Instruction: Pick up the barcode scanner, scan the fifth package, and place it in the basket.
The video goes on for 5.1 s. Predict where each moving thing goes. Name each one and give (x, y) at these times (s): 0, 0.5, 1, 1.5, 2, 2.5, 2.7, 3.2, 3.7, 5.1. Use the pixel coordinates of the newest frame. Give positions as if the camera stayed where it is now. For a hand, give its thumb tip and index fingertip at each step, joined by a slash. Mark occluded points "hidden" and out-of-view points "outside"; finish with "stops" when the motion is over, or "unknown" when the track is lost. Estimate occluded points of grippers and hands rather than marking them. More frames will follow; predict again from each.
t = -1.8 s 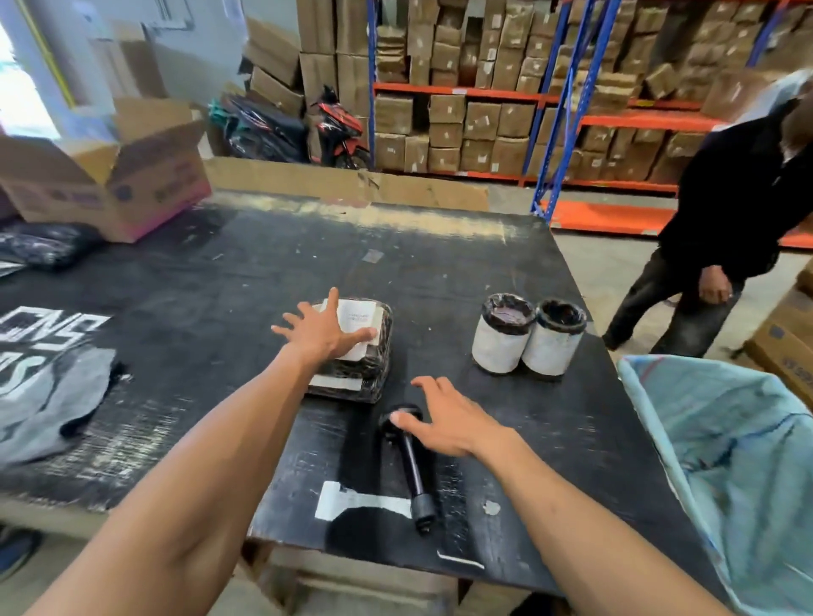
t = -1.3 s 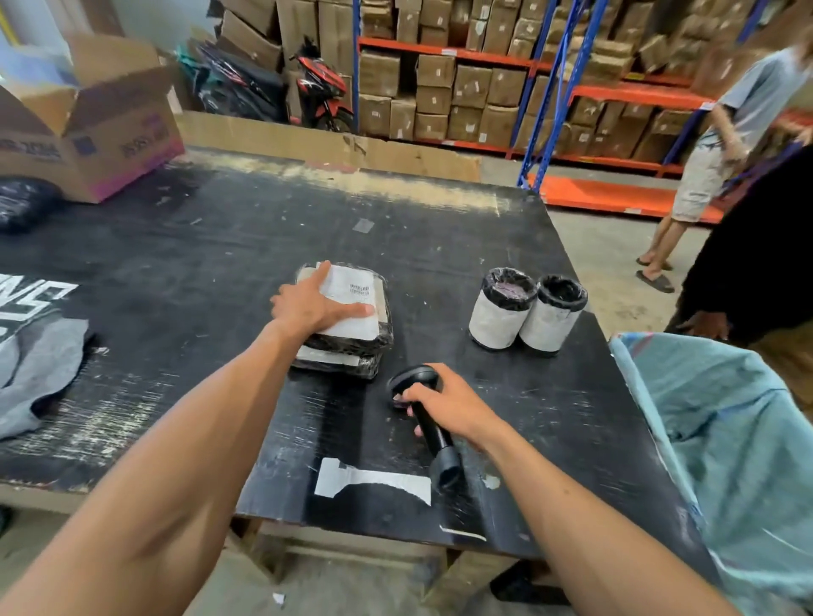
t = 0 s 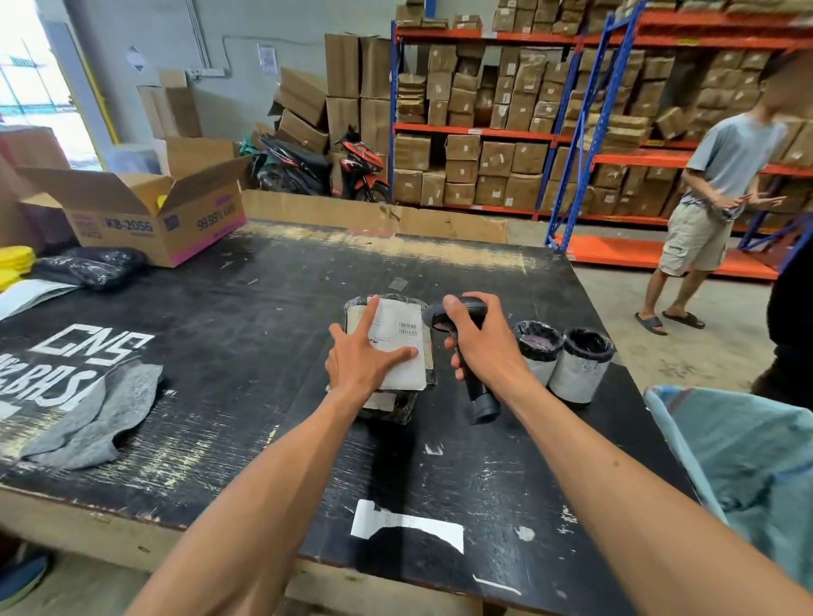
black handheld barcode scanner: (470, 356) (471, 357) (452, 438) (445, 470) stops
flat black-wrapped package with white label: (389, 342) (390, 339) (346, 347) (355, 360) (568, 354) (803, 441) (788, 476) (681, 479) (667, 485) (715, 481)
left hand: (418, 347)/(375, 297) (422, 344)/(376, 295) (376, 342)/(319, 304) (384, 359)/(325, 319) (565, 327)/(541, 301) (755, 396)/(710, 370) (720, 440)/(681, 405) (701, 444)/(673, 412) (694, 446)/(672, 412) (701, 447)/(676, 424)
right hand: (447, 297)/(462, 297) (449, 298)/(463, 297) (422, 384)/(448, 387) (426, 414)/(454, 399) (578, 360)/(608, 318) (805, 460)/outside (800, 489)/outside (687, 486)/(692, 453) (661, 489)/(661, 455) (722, 472)/(733, 447)

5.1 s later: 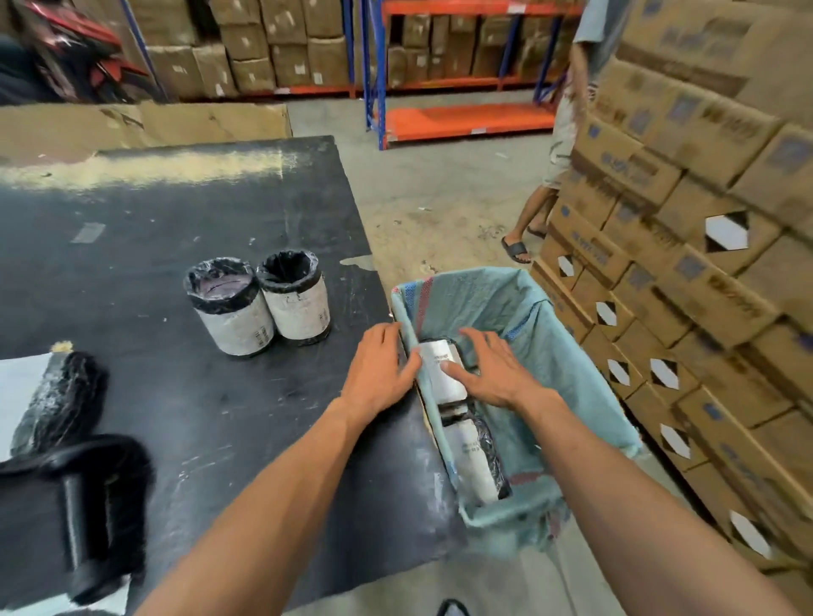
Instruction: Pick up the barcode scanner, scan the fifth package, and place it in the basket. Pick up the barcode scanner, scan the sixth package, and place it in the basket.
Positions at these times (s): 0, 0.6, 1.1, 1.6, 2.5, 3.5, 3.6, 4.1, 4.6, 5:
black handheld barcode scanner: (84, 512) (84, 512) (84, 512) (79, 422) outside outside outside outside outside (22, 438)
flat black-wrapped package with white label: (41, 406) (41, 406) (20, 415) outside outside outside outside outside outside outside
left hand: (417, 349)/(402, 329) (105, 337)/(101, 329) (7, 405)/outside outside outside (7, 416)/outside (4, 414)/outside outside outside outside
right hand: (443, 363)/(460, 329) (144, 397)/(174, 347) (33, 488)/(104, 401) (23, 378)/(78, 376) outside outside/(8, 330) outside/(2, 333) outside outside outside/(30, 334)

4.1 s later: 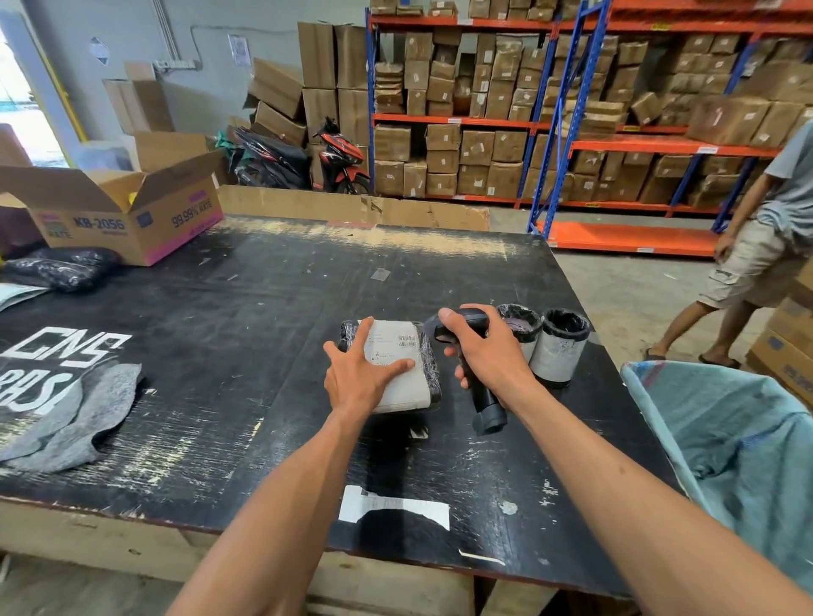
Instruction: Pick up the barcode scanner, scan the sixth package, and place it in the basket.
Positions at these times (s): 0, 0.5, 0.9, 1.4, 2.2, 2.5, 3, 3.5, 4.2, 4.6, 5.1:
black handheld barcode scanner: (475, 366) (472, 368) (472, 374) (515, 442) stops
flat black-wrapped package with white label: (390, 365) (389, 365) (389, 366) (395, 356) (603, 345) (738, 390) (751, 475) (720, 519) stops
left hand: (413, 358)/(370, 320) (414, 360)/(371, 321) (412, 358)/(367, 322) (411, 348)/(361, 318) (618, 347)/(575, 295) (676, 343)/(665, 331) (689, 425)/(655, 393) (677, 427)/(653, 395) (674, 425)/(652, 394) (678, 428)/(656, 397) (638, 392)/(639, 379)
right hand: (441, 309)/(455, 309) (437, 314)/(452, 313) (441, 320)/(457, 320) (485, 386)/(511, 396) (626, 340)/(639, 304) (706, 410)/(726, 363) (731, 496)/(726, 463) (693, 542)/(688, 508) (672, 566)/(656, 494) (678, 545)/(662, 487) (666, 414)/(676, 395)

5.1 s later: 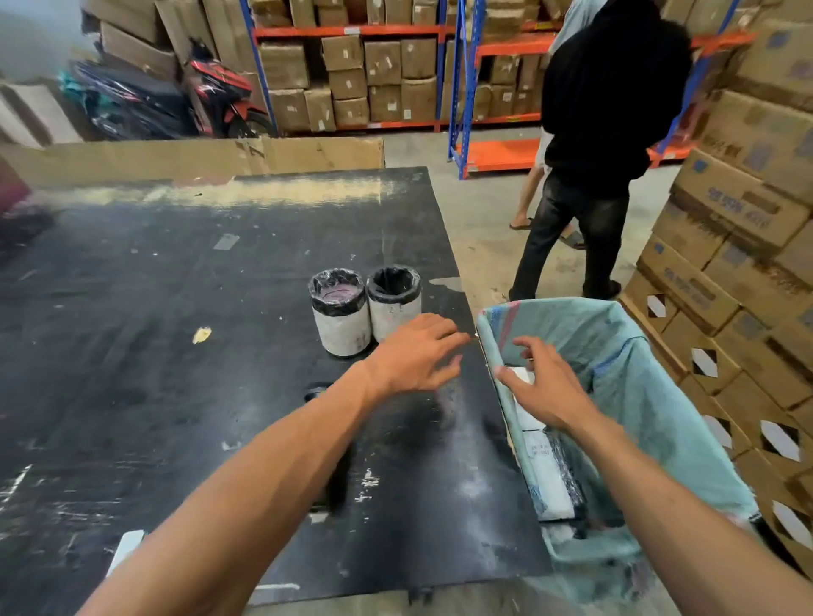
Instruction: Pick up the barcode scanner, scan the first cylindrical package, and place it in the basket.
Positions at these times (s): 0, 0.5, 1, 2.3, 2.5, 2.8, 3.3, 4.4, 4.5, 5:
black handheld barcode scanner: (333, 464) (333, 464) (327, 433) (290, 364) (291, 366) (294, 367) (356, 411) (378, 422) stops
cylindrical package with white label and purplish top: (339, 312) (339, 312) (309, 328) (253, 318) (253, 320) (254, 321) (266, 332) (507, 335) (539, 341) (598, 389)
left hand: (456, 354)/(462, 338) (358, 333)/(369, 266) (303, 342)/(325, 303) (255, 326)/(253, 288) (256, 329)/(253, 290) (259, 330)/(257, 292) (264, 331)/(258, 299) (442, 301)/(487, 316) (478, 301)/(515, 320) (522, 338)/(497, 313)
right hand: (493, 369)/(511, 343) (302, 397)/(347, 361) (310, 411)/(325, 376) (264, 303)/(296, 290) (264, 305)/(295, 292) (266, 306)/(299, 291) (326, 355)/(361, 350) (497, 319)/(550, 297) (530, 332)/(581, 305) (588, 384)/(612, 357)

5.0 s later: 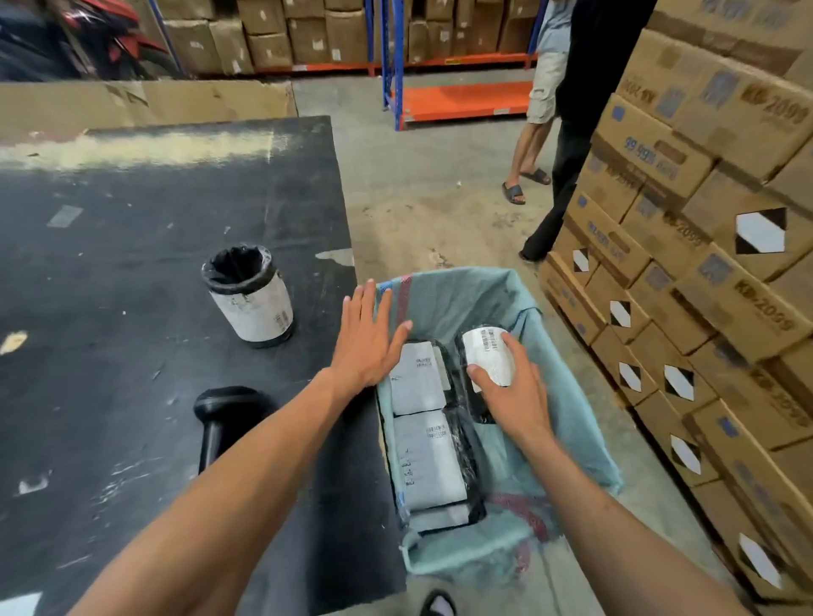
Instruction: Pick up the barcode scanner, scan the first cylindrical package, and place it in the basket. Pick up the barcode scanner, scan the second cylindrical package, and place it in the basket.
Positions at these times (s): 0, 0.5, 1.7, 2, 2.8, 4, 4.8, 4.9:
black handheld barcode scanner: (226, 429) (226, 429) (226, 429) (226, 429) (226, 429) (198, 390) (204, 391) (205, 395)
cylindrical package with white label and purplish top: (486, 371) (478, 380) (471, 384) (464, 390) stops
cylindrical package with white label and black top: (249, 296) (249, 296) (249, 296) (249, 296) (239, 303) (176, 330) (186, 324) (186, 325)
left hand: (405, 322)/(382, 294) (398, 320)/(375, 287) (398, 326)/(378, 291) (402, 331)/(384, 295) (246, 331)/(268, 284) (186, 359)/(173, 297) (195, 352)/(182, 286) (194, 353)/(183, 288)
right hand: (474, 367)/(502, 334) (462, 379)/(482, 354) (469, 376)/(487, 359) (468, 355)/(489, 337) (195, 411)/(251, 372) (143, 337)/(181, 308) (163, 327)/(203, 297) (166, 330)/(202, 300)

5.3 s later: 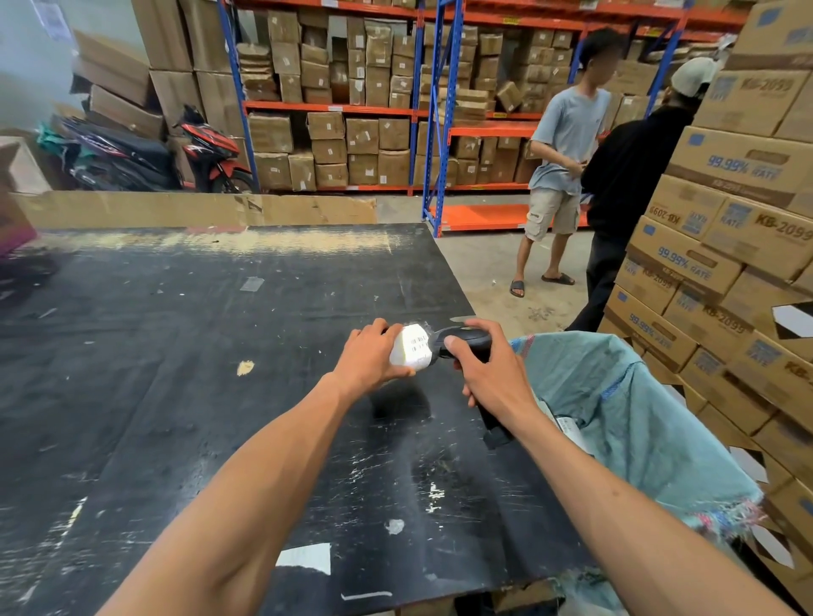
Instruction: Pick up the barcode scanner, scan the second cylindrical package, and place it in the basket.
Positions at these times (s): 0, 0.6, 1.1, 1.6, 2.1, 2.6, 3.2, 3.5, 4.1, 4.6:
black handheld barcode scanner: (480, 381) (480, 380) (481, 379) (475, 380) (495, 396) (501, 415) (518, 413) stops
cylindrical package with white label and black top: (405, 349) (403, 347) (404, 349) (406, 350) (407, 345) (416, 343) (499, 322) (578, 318) (599, 382) (611, 474)
left hand: (413, 370)/(399, 325) (415, 366)/(402, 319) (414, 368)/(403, 322) (419, 368)/(405, 322) (419, 359)/(400, 319) (428, 356)/(408, 317) (518, 339)/(491, 307) (579, 334)/(566, 303) (588, 378)/(574, 358) (553, 386)/(525, 358)
right hand: (450, 338)/(463, 322) (455, 338)/(467, 321) (453, 341)/(465, 322) (448, 342)/(463, 322) (458, 358)/(481, 343) (466, 369)/(493, 370) (529, 317)/(520, 307) (586, 317)/(601, 299) (596, 381)/(612, 364) (611, 476)/(626, 443)

